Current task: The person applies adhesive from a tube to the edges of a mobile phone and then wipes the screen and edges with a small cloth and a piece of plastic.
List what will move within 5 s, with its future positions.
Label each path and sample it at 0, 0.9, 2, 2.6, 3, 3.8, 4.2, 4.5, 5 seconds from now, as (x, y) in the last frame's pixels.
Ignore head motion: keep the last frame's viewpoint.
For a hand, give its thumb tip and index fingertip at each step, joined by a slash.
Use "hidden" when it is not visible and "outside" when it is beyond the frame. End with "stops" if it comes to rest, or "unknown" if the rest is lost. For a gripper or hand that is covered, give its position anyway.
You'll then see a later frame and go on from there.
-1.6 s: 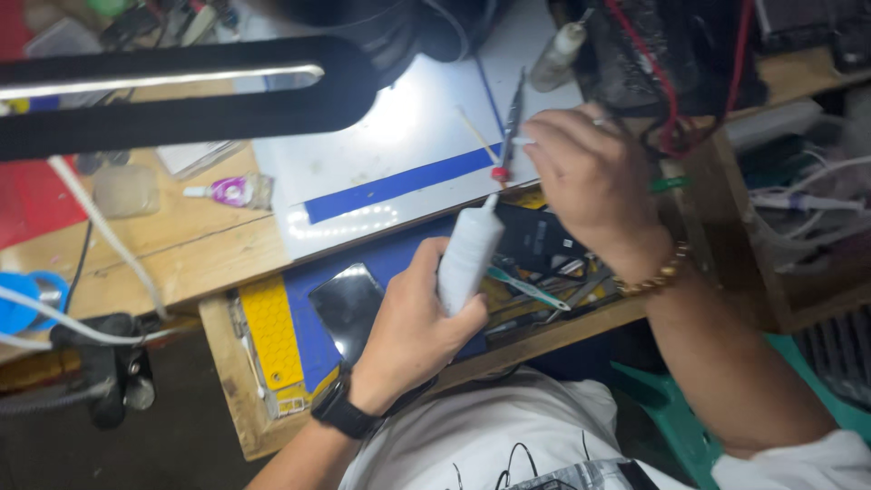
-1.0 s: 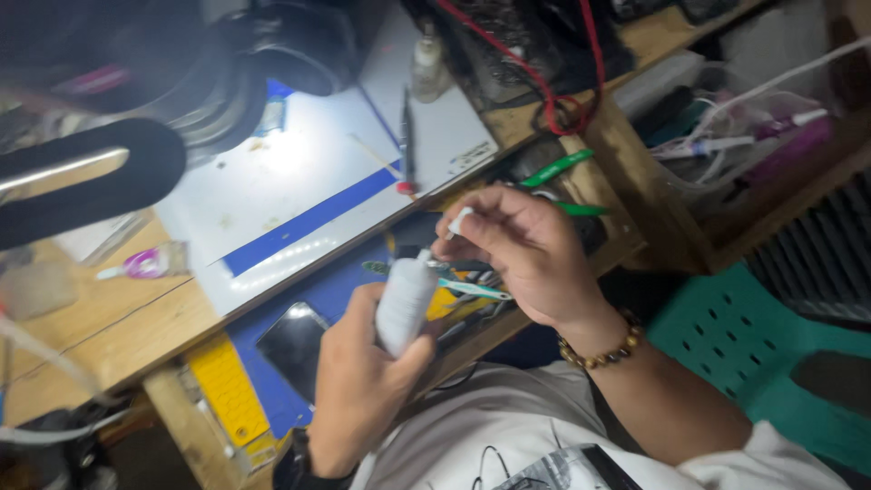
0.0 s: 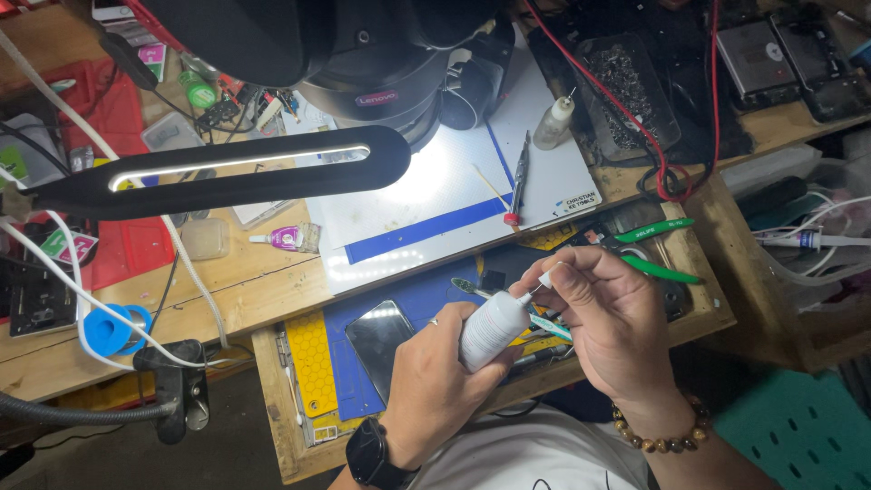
white adhesive tube with red end: (491, 329) (495, 327) (481, 337) (502, 310) (572, 310) (519, 313) stops
small white tube cap: (548, 278) (547, 279) hidden (563, 276) (650, 235) (578, 227) stops
black smartphone: (381, 346) (381, 346) (381, 346) (381, 346) (381, 346) (391, 375) (380, 372) (376, 377) (370, 376)
left hand: (517, 357)/(480, 314) (519, 357)/(484, 317) (492, 363)/(475, 313) (515, 328)/(493, 284) (501, 376)/(441, 317) (398, 395)/(318, 349) (388, 385)/(328, 339) (371, 384)/(346, 338) (362, 381)/(345, 337)
right hand: (561, 272)/(543, 273) (557, 272)/(543, 273) (526, 290)/(542, 297) (549, 303)/(544, 270) (639, 249)/(630, 240) (598, 298)/(613, 281) (437, 446)/(407, 398) (413, 413)/(398, 396) (410, 412)/(394, 399)

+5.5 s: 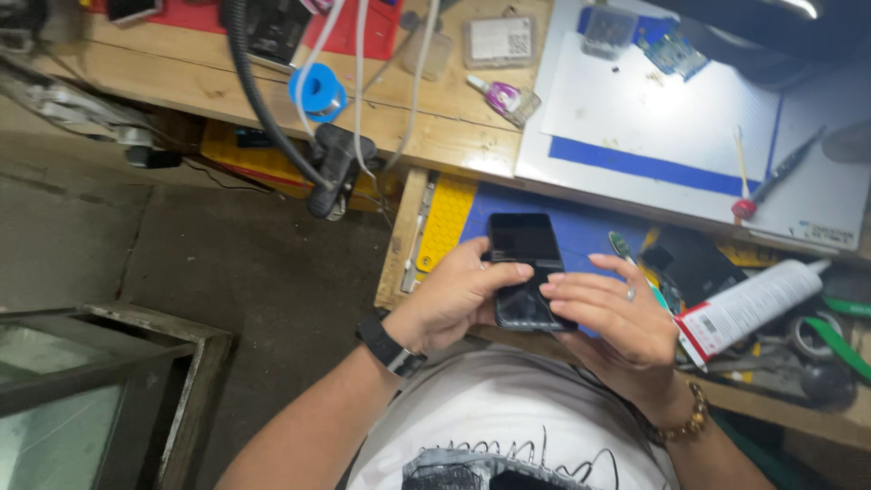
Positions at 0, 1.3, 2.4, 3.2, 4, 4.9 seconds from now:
black smartphone: (528, 271) (508, 273) (517, 275) (503, 268) stops
green and pink wipe packet: outside outside outside outside outside (414, 49)
left hand: (525, 271)/(526, 253) (516, 316)/(498, 256) (507, 321)/(479, 239) (497, 314)/(463, 235) (496, 315)/(460, 237) (503, 309)/(468, 223)
right hand: (550, 326)/(557, 305) (530, 347)/(523, 323) (389, 118)/(383, 111) (345, 35)/(345, 30) outside (432, 50)/(433, 71)

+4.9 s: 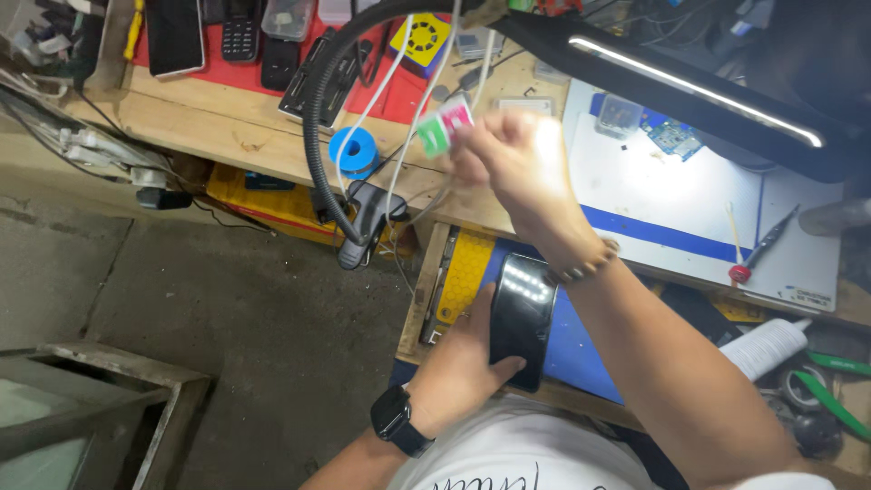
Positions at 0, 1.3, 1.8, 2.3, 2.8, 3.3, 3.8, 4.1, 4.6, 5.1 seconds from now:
black smartphone: (521, 321) (562, 327) (562, 327) (562, 327) (562, 327) (562, 327) (562, 327) (532, 325) (541, 320) (568, 335)
green and pink wipe packet: (445, 127) (621, 306) (619, 320) (625, 314) (643, 328) (628, 331) (614, 334) stops
small folded white wipe: hidden hidden hidden hidden (659, 324) (677, 337) (662, 339) (612, 347) (589, 357) (605, 307)
left hand: (521, 366)/(485, 281) (634, 299)/(632, 296) (637, 309)/(629, 309) (639, 295)/(632, 300) (659, 312)/(650, 314) (647, 343)/(654, 321) (527, 323)/(498, 290) (521, 352)/(486, 303) (529, 341)/(514, 307) (559, 353)/(553, 310)
right hand: (463, 130)/(462, 147) (659, 314)/(643, 313) (647, 321)/(643, 306) (668, 342)/(671, 338) (671, 328)/(675, 324) (690, 339)/(688, 324) (668, 345)/(667, 327) (618, 354)/(612, 337) (594, 362)/(592, 353) (613, 310)/(615, 301)

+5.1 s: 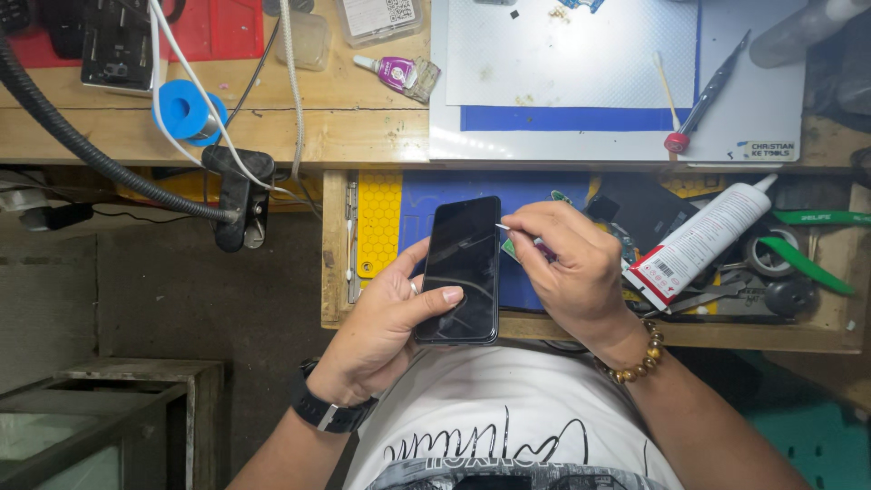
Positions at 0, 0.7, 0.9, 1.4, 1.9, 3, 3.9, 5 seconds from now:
black smartphone: (460, 269) (468, 267) (466, 265) (470, 268) (480, 270) (478, 297) stops
small folded white wipe: (502, 227) (506, 291) (511, 313) (516, 325) (468, 342) (538, 218) (518, 213) (511, 262)
left hand: (457, 290)/(462, 241) (464, 284)/(459, 236) (464, 282)/(455, 235) (473, 282)/(461, 238) (486, 285)/(469, 238) (476, 330)/(467, 252) (462, 326)/(468, 263) (465, 327)/(475, 259)
right hand: (514, 229)/(512, 219) (525, 298)/(516, 282) (527, 321)/(518, 306) (525, 336)/(515, 326) (485, 359)/(468, 348) (549, 221)/(542, 211) (529, 217)/(523, 212) (520, 272)/(516, 261)

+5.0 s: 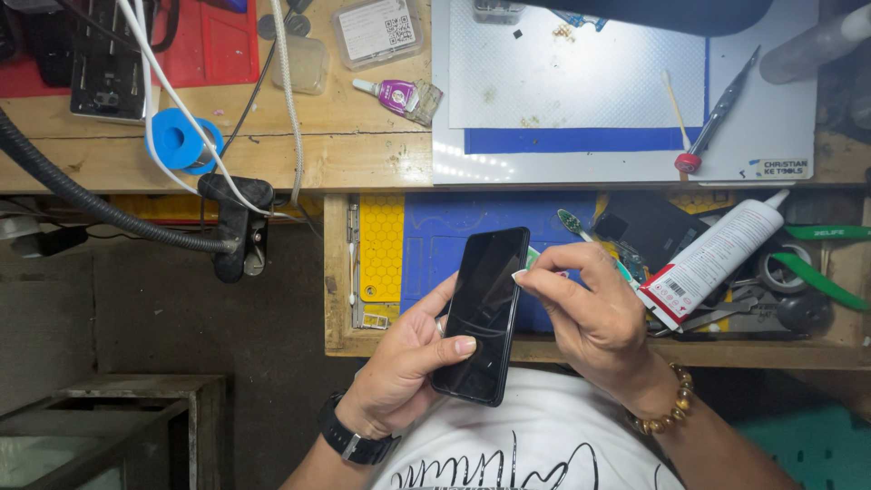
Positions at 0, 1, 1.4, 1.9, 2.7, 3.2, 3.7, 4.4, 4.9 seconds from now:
black smartphone: (482, 314) (478, 302) (491, 312) (496, 310) (502, 300) (495, 277) (482, 257) (466, 264) (486, 314)
small folded white wipe: (519, 275) (542, 360) (556, 259) (542, 248) (556, 239) (568, 237) (564, 272) (593, 279) (519, 219)
left hand: (472, 343)/(481, 269) (475, 334)/(471, 261) (491, 351)/(468, 258) (494, 349)/(467, 256) (486, 346)/(482, 246) (471, 317)/(447, 228) (437, 254)/(387, 201) (418, 224)/(415, 199) (465, 252)/(475, 225)
right hand: (529, 285)/(525, 275) (562, 358)/(549, 359) (568, 261)/(557, 249) (555, 248)/(549, 235) (568, 232)/(556, 234) (583, 233)/(574, 227) (582, 270)/(574, 265) (608, 281)/(602, 265) (535, 222)/(528, 206)

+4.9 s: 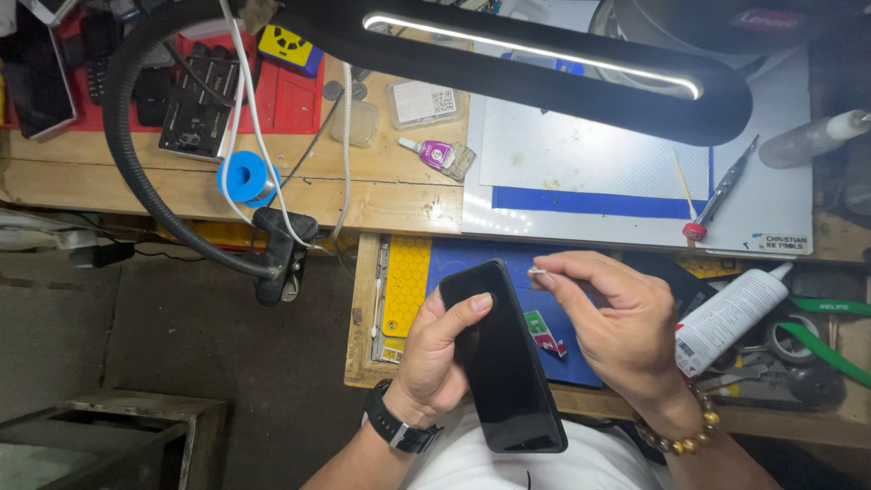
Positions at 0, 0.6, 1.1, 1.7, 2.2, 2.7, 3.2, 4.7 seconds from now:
black smartphone: (502, 357) (493, 366) (486, 353) (477, 332) (480, 324) (482, 324) (473, 320) (511, 348)
small folded white wipe: (536, 272) (510, 275) (511, 317) (519, 373) (536, 388) (541, 393) (514, 405) (551, 304)
left hand: (487, 298)/(496, 275) (486, 298)/(500, 283) (479, 291)/(490, 284) (465, 275)/(474, 264) (466, 267)/(470, 258) (462, 267)/(465, 258) (450, 267)/(452, 260) (517, 353)/(524, 318)
right hand: (550, 276)/(544, 262) (527, 290)/(516, 273) (532, 328)/(520, 313) (535, 381)/(528, 369) (528, 410)/(543, 380) (552, 397)/(545, 389) (524, 421)/(524, 410) (563, 307)/(552, 304)

